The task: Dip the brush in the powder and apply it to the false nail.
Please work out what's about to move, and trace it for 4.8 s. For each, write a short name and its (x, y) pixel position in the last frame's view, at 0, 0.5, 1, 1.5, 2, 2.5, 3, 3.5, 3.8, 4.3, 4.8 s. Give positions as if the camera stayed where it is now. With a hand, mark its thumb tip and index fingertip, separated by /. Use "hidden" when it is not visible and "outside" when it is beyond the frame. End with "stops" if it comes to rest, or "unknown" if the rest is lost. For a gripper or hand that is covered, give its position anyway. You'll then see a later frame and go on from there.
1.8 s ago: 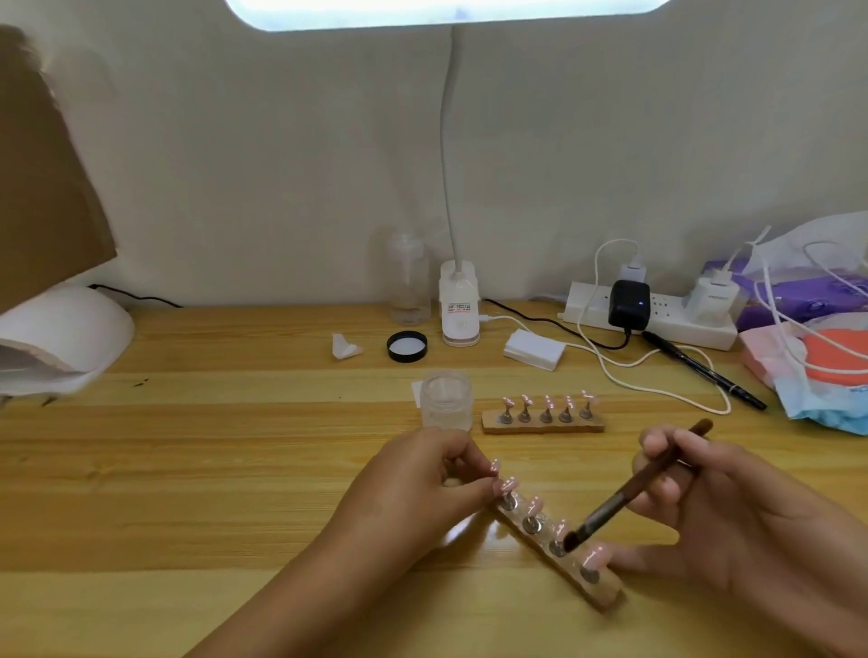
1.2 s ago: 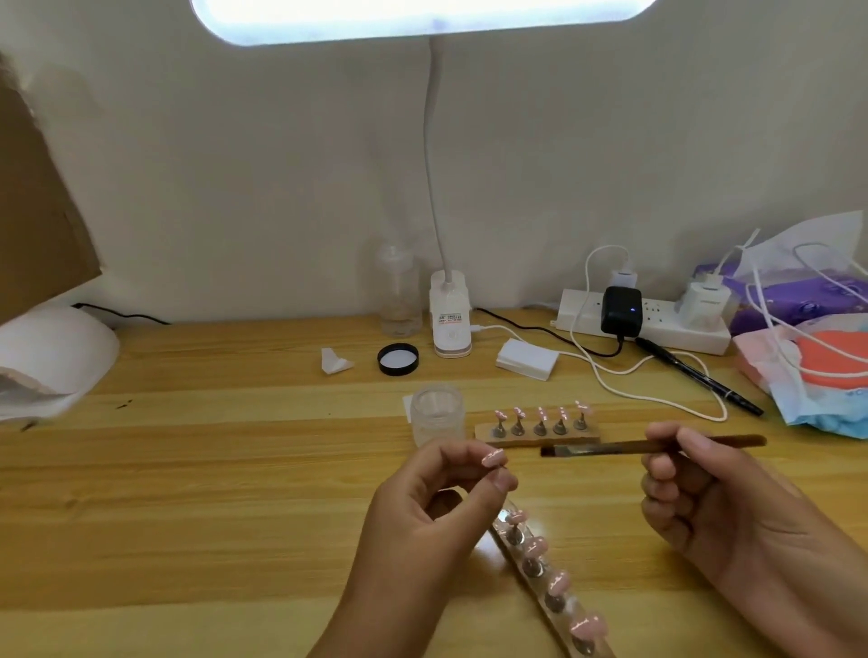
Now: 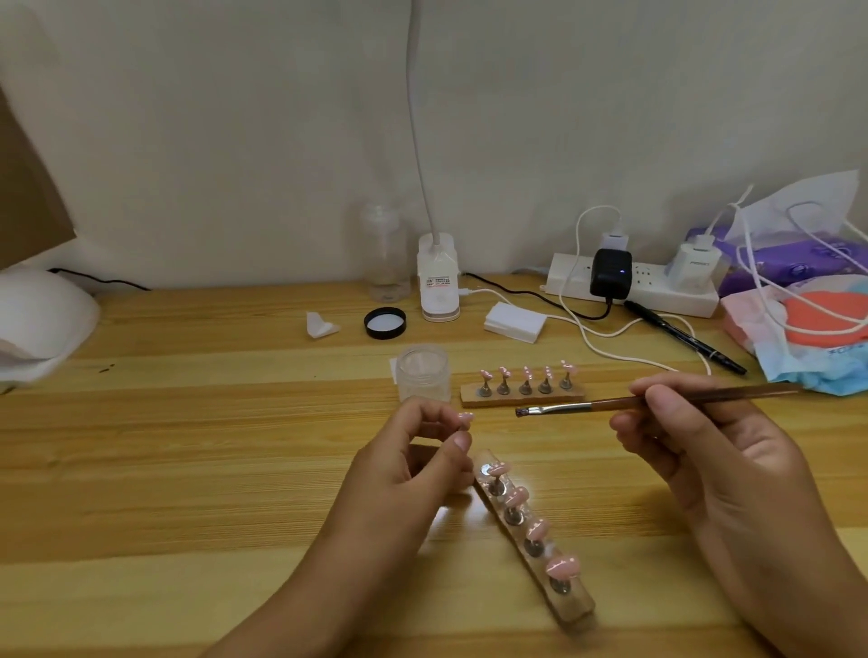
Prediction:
brown nail brush: (656, 399) (662, 399) (648, 407) (643, 410) (644, 413) (644, 404) (641, 412) (652, 417) (653, 333) (692, 369) (673, 370)
small pink false nail on stand: (465, 419) (501, 434) (502, 434) (499, 431) (493, 431) (491, 425) (489, 434) (490, 425) (486, 421) (488, 427) (498, 434)
left hand: (467, 439)/(477, 428) (507, 447)/(501, 436) (502, 448)/(505, 438) (503, 449)/(506, 436) (500, 452)/(494, 444) (500, 439)/(497, 433) (495, 445)/(504, 440) (489, 431)/(502, 425) (480, 430)/(499, 419) (484, 438)/(500, 423) (495, 443)/(501, 440)
right hand: (667, 408)/(640, 387) (675, 405)/(643, 386) (673, 412)/(628, 390) (650, 418)/(622, 399) (659, 412)/(613, 391) (656, 410)/(621, 394) (648, 404)/(608, 398) (680, 414)/(623, 397) (679, 303)/(611, 304) (756, 532)/(639, 438) (671, 370)/(622, 358)

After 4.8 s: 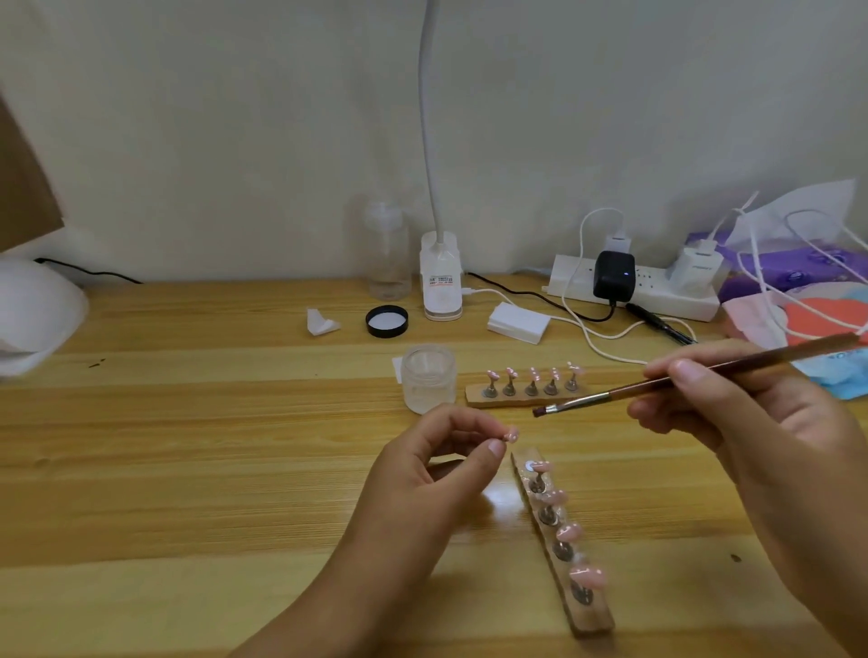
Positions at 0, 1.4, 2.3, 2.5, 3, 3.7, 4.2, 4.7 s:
brown nail brush: (697, 374) (677, 394) (676, 399) (675, 405) (660, 379) (490, 323) (454, 314) hidden
small pink false nail on stand: (510, 437) (504, 424) (501, 426) (507, 430) (419, 380) (345, 385) (316, 379) (286, 372)
wooden nail holder strip: (560, 540) (560, 540) (560, 540) (560, 540) (560, 540) (463, 457) (424, 469) (301, 455)
left hand: (506, 445)/(514, 443) (500, 441)/(511, 426) (500, 439)/(507, 427) (500, 443)/(511, 430) (436, 390)/(437, 375) (359, 395)/(374, 387) unknown
right hand: (700, 375)/(641, 362) (657, 401)/(620, 390) (648, 392)/(625, 382) (643, 411)/(613, 385) (709, 382)/(662, 369) (549, 319)/(503, 314) (495, 299)/(466, 303) unknown

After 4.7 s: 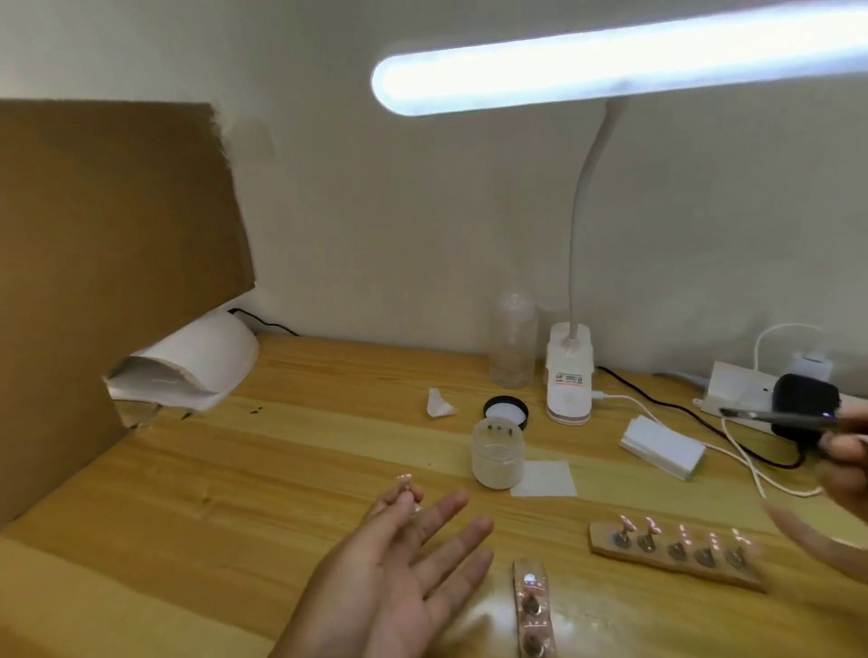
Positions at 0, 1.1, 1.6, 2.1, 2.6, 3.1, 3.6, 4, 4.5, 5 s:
brown nail brush: hidden (480, 364) hidden hidden hidden hidden (350, 371) (383, 390) (383, 384) (368, 403)
small pink false nail on stand: (406, 484) (311, 519) hidden hidden hidden hidden (289, 463) (297, 477) (307, 484) (306, 482)
small translucent jar: (498, 453) (433, 443) (409, 449) stops
left hand: (430, 496)/(438, 499) (324, 526)/(327, 535) unknown

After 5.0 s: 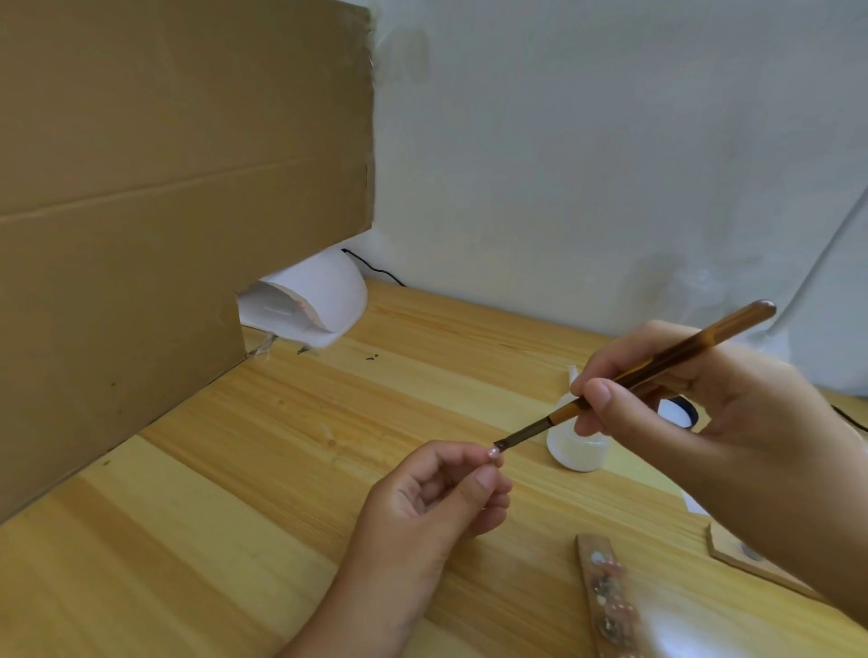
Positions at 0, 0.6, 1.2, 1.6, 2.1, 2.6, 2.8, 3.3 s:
brown nail brush: (635, 377) (612, 387) (639, 344) (614, 335) (618, 360) (642, 339) (638, 348) (630, 353)
left hand: (502, 483)/(508, 457) (498, 475)/(506, 454) (497, 477)/(501, 454) (498, 487)/(503, 460) (512, 491)/(510, 463) (503, 489)/(510, 468) (523, 480)/(511, 467) (515, 486)/(510, 466)
right hand: (587, 394)/(579, 402) (608, 383)/(572, 386) (632, 346)/(583, 337) (601, 351)/(576, 339) (597, 378)/(577, 371) (608, 349)/(591, 346) (614, 354)/(593, 350) (592, 367)/(585, 366)

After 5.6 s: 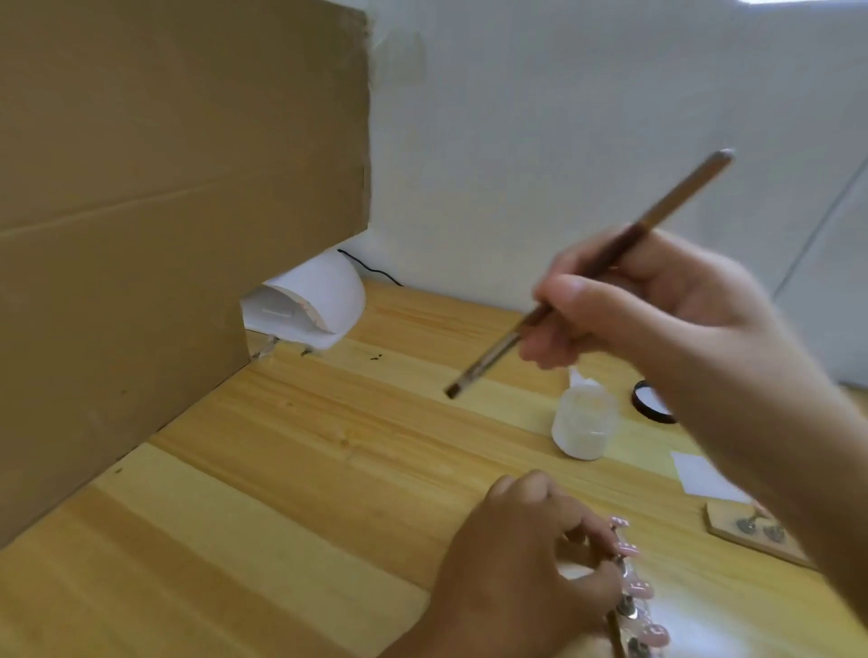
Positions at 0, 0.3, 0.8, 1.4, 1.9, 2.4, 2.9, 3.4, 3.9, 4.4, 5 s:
brown nail brush: (590, 274) (513, 292) (650, 279) (595, 357) (609, 352) (626, 342) (686, 322) (724, 325) (732, 347) (792, 365) outside
pink false nail on stand: (624, 552) (627, 543) (537, 501) (529, 459) (518, 447) stops
left hand: (635, 566)/(634, 517) (653, 565)/(642, 510) (548, 527)/(540, 531) (540, 490)/(543, 469) (524, 474)/(532, 455) (526, 473)/(530, 454) (525, 471)/(528, 451) (523, 471)/(531, 450) (523, 472)/(533, 451) (513, 467)/(526, 449) (511, 463)/(527, 447)
right hand: (565, 286)/(560, 291) (482, 301)/(475, 305) (621, 296)/(622, 314) (565, 366)/(574, 382) (580, 360)/(590, 380) (600, 344)/(598, 369) (660, 322)/(644, 331) (708, 321)/(679, 323) (729, 368)/(672, 361) (817, 338)/(759, 355) outside/(838, 592)

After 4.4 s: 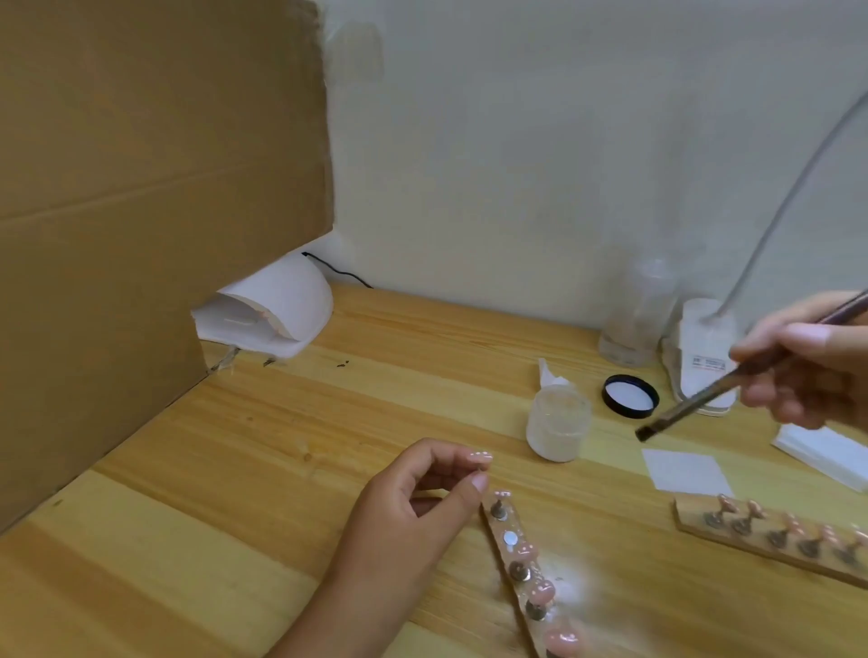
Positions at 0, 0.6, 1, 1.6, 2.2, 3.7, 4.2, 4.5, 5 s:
brown nail brush: (762, 362) outside outside outside outside outside outside outside outside
pink false nail on stand: (480, 459) (479, 458) (481, 456) (499, 498) (744, 591) outside outside outside outside
left hand: (484, 478)/(496, 460) (482, 474)/(497, 457) (485, 476)/(505, 464) (505, 516)/(521, 524) (773, 642)/outside outside unknown
right hand: (786, 333)/(730, 352) outside/(814, 598) outside/(831, 622) unknown

